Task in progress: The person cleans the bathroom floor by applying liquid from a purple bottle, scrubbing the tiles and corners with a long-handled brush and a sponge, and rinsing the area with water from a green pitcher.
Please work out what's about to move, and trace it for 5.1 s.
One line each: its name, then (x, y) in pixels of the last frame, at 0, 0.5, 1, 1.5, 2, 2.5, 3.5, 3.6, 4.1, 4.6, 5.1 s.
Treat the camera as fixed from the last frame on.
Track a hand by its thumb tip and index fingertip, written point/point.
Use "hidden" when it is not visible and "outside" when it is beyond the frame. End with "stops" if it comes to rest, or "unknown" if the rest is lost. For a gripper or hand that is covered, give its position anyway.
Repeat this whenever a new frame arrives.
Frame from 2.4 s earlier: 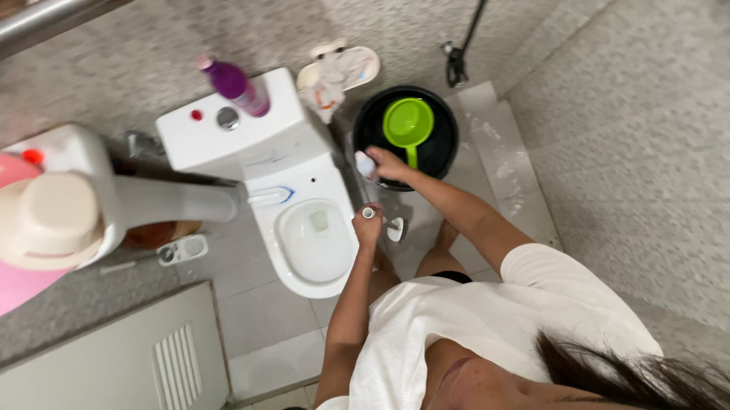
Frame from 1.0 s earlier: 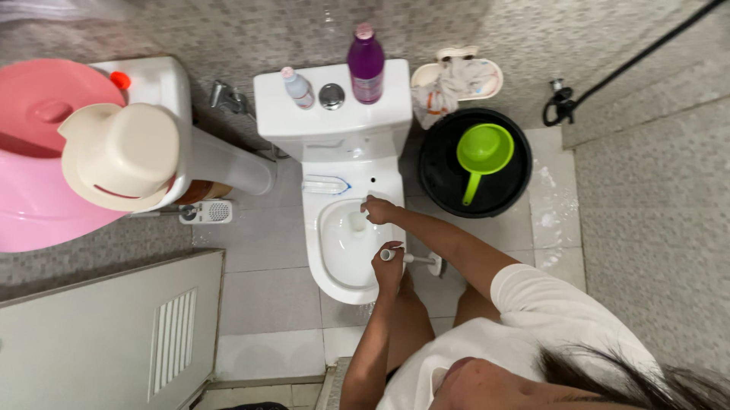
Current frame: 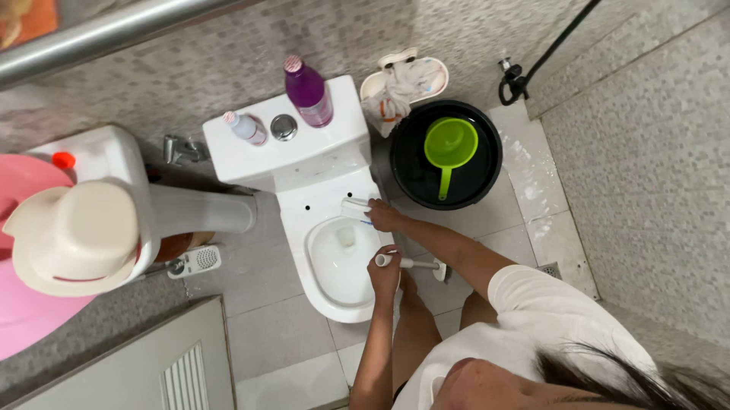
long-handled white scrub brush: (415, 264) (428, 277) (467, 262) (502, 236) (505, 213) (514, 208) (521, 197) (521, 185) (538, 244) (523, 170) (518, 195)
white hand brush with blue bristles: (358, 211) (354, 191) (345, 189) (345, 189) (345, 189) hidden hidden hidden hidden hidden hidden
left hand: (397, 254)/(398, 249) (409, 267)/(412, 261) (482, 271)/(483, 262) (504, 265)/(509, 246) (491, 230)/(494, 220) (511, 227)/(516, 210) (521, 216)/(525, 214) (522, 204)/(526, 201) (540, 259)/(542, 255) (521, 183)/(527, 181) (521, 206)/(524, 205)
right hand: (368, 217)/(363, 215) (380, 206)/(366, 195) (460, 254)/(469, 260) (502, 250)/(500, 242) (514, 235)/(511, 219) (524, 224)/(520, 219) (537, 229)/(535, 220) (534, 215)/(533, 208) (557, 269)/(556, 259) (536, 201)/(536, 189) (537, 222)/(534, 211)

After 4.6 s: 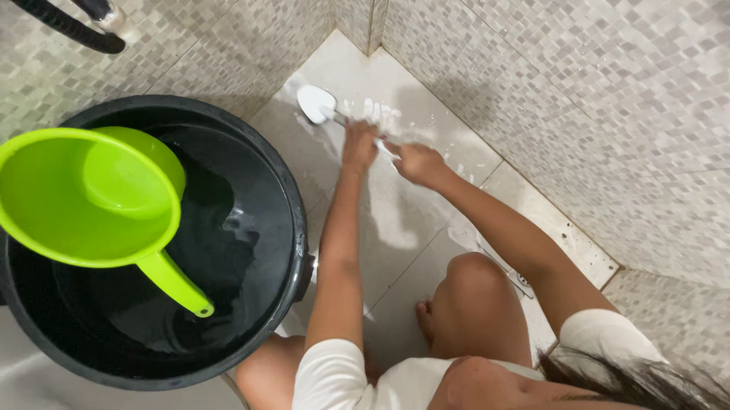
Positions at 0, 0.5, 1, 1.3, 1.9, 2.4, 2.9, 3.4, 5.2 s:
long-handled white scrub brush: (356, 128) (373, 172) (325, 116) (354, 101) (301, 125) (343, 90) (339, 87) (294, 129) (318, 44)
left hand: (375, 145)/(380, 137) (396, 181)/(399, 176) (345, 117)/(344, 117) (369, 109)/(368, 102) (337, 145)/(315, 118) (347, 171)/(327, 138) (344, 176)/(317, 147) (345, 187)/(317, 158) (353, 201)/(329, 175)
right hand: (399, 165)/(389, 146) (423, 201)/(408, 184) (365, 133)/(357, 124) (389, 124)/(380, 111) (359, 138)/(353, 118) (386, 104)/(378, 85) (384, 96)/(379, 82) (337, 132)/(329, 114) (358, 35)/(366, 23)

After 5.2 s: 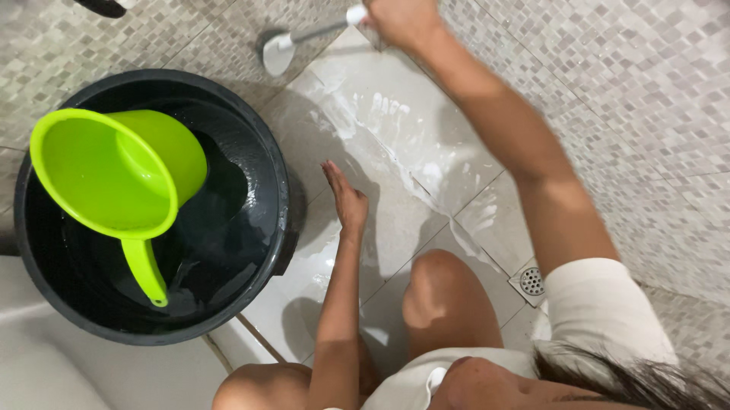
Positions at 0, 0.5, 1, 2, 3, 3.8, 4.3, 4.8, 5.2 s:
long-handled white scrub brush: (323, 31) (276, 28) (225, 24) (366, 31) (288, 52) (260, 41) (259, 18) outside (285, 75)
left hand: (351, 190)/(328, 161) (358, 198)/(336, 168) (351, 198)/(326, 168) (352, 202)/(329, 172) (351, 194)/(328, 163) (347, 196)/(320, 166) (338, 201)/(309, 171) stops

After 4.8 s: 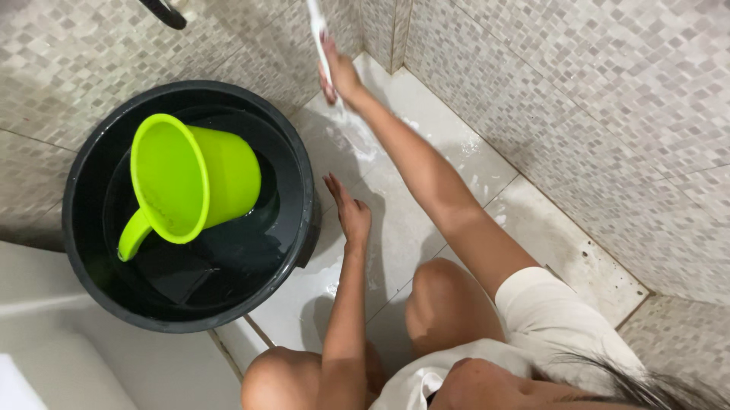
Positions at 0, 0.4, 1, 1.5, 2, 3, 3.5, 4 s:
long-handled white scrub brush: (314, 14) (306, 87) (322, 78) outside outside (341, 62) (365, 100) (326, 132)
left hand: (355, 204)/(330, 174) (350, 204)/(325, 176) (353, 201)/(327, 173) (353, 202)/(328, 174) (355, 206)/(329, 178) (356, 220)/(327, 194) (356, 223)/(327, 197) (358, 227)/(327, 205)
right hand: (333, 44)/(328, 80) (341, 140)/(350, 169) (348, 121)/(346, 149) (361, 23)/(354, 63) (367, 14)/(363, 56) (357, 104)/(354, 141) (373, 122)/(376, 151) (346, 157)/(355, 188)

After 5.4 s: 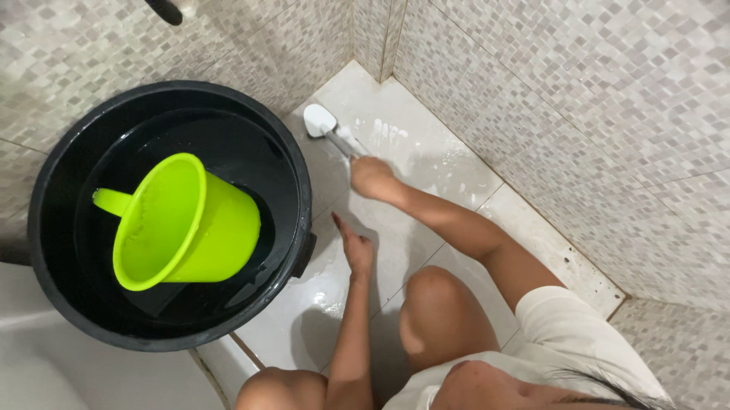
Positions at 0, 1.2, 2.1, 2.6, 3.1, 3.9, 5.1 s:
long-handled white scrub brush: (342, 145) (350, 103) (307, 114) (324, 165) (331, 190) (314, 241) (351, 289)
large black bucket: (170, 215) (170, 215) (170, 215) (170, 215) (170, 215) (165, 237) (172, 328)
left hand: (360, 238)/(334, 215) (355, 238)/(327, 214) (355, 228)/(327, 204) (347, 242)/(325, 240) (288, 271)/(262, 280) (231, 307)/(189, 323) (376, 254)/(352, 251)
right hand: (358, 168)/(356, 160) (386, 96)/(382, 92) (324, 99)/(339, 90) (358, 184)/(340, 171) (318, 191)/(324, 185) (297, 264)/(295, 235) (405, 303)/(408, 300)

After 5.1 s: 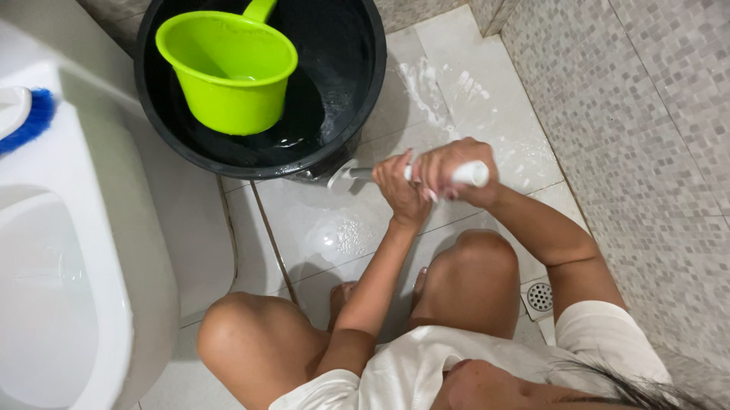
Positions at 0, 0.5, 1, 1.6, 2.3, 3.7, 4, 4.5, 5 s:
long-handled white scrub brush: (394, 174) (392, 176) (399, 168) (396, 172) (444, 134) (383, 179) (377, 205) (398, 192) (410, 173)
left hand: (425, 164)/(406, 148) (421, 169)/(406, 157) (439, 165)/(426, 144) (433, 166)/(423, 149) (502, 121)/(503, 99) (435, 165)/(439, 129) (456, 198)/(446, 168) (483, 168)/(472, 139) (520, 151)/(494, 99)
right hand: (449, 188)/(449, 193) (407, 179)/(418, 183) (435, 184)/(454, 193) (418, 195)/(425, 200) (613, 163)/(536, 177) (534, 164)/(482, 186) (477, 251)/(477, 251) (558, 199)/(546, 220) (622, 145)/(580, 156)

